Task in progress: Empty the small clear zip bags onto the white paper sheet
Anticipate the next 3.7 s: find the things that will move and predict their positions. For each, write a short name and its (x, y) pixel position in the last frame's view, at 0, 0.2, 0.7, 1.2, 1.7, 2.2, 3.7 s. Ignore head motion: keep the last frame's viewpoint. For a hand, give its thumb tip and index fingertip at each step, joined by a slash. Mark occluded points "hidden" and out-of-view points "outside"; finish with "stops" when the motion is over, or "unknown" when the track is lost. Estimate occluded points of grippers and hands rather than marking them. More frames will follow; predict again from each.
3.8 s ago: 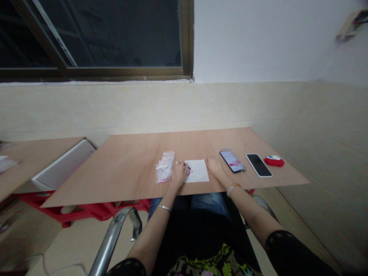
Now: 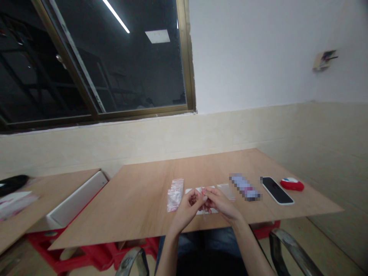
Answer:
small clear zip bag: (204, 200) (204, 201) (204, 200) (206, 189) (191, 185) (188, 179) (209, 199)
left hand: (206, 195)/(204, 203) (207, 198)/(203, 204) (203, 193)/(206, 205) (205, 182)/(208, 190) (188, 176)/(192, 184) (187, 172)/(186, 178) (208, 197)/(214, 191)
right hand: (202, 190)/(202, 199) (202, 191)/(203, 200) (203, 189)/(205, 201) (203, 178)/(205, 189) (188, 175)/(191, 184) (190, 172)/(192, 180) (209, 196)/(208, 199)

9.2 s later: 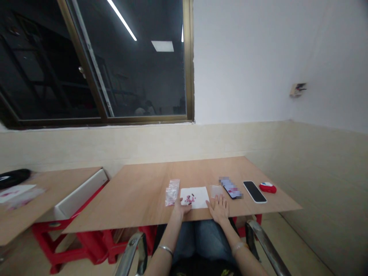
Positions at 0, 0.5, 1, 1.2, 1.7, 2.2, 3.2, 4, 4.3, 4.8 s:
small clear zip bag: (170, 199) (170, 199) (170, 199) (170, 196) (171, 198) (178, 198) (199, 196) (203, 198) (200, 196) (200, 196)
right hand: (208, 203)/(218, 195) (208, 202)/(218, 195) (209, 202)/(219, 196) (212, 200)/(219, 195) (212, 197)/(211, 193) (201, 197)/(198, 199) (203, 190)/(202, 193) stops

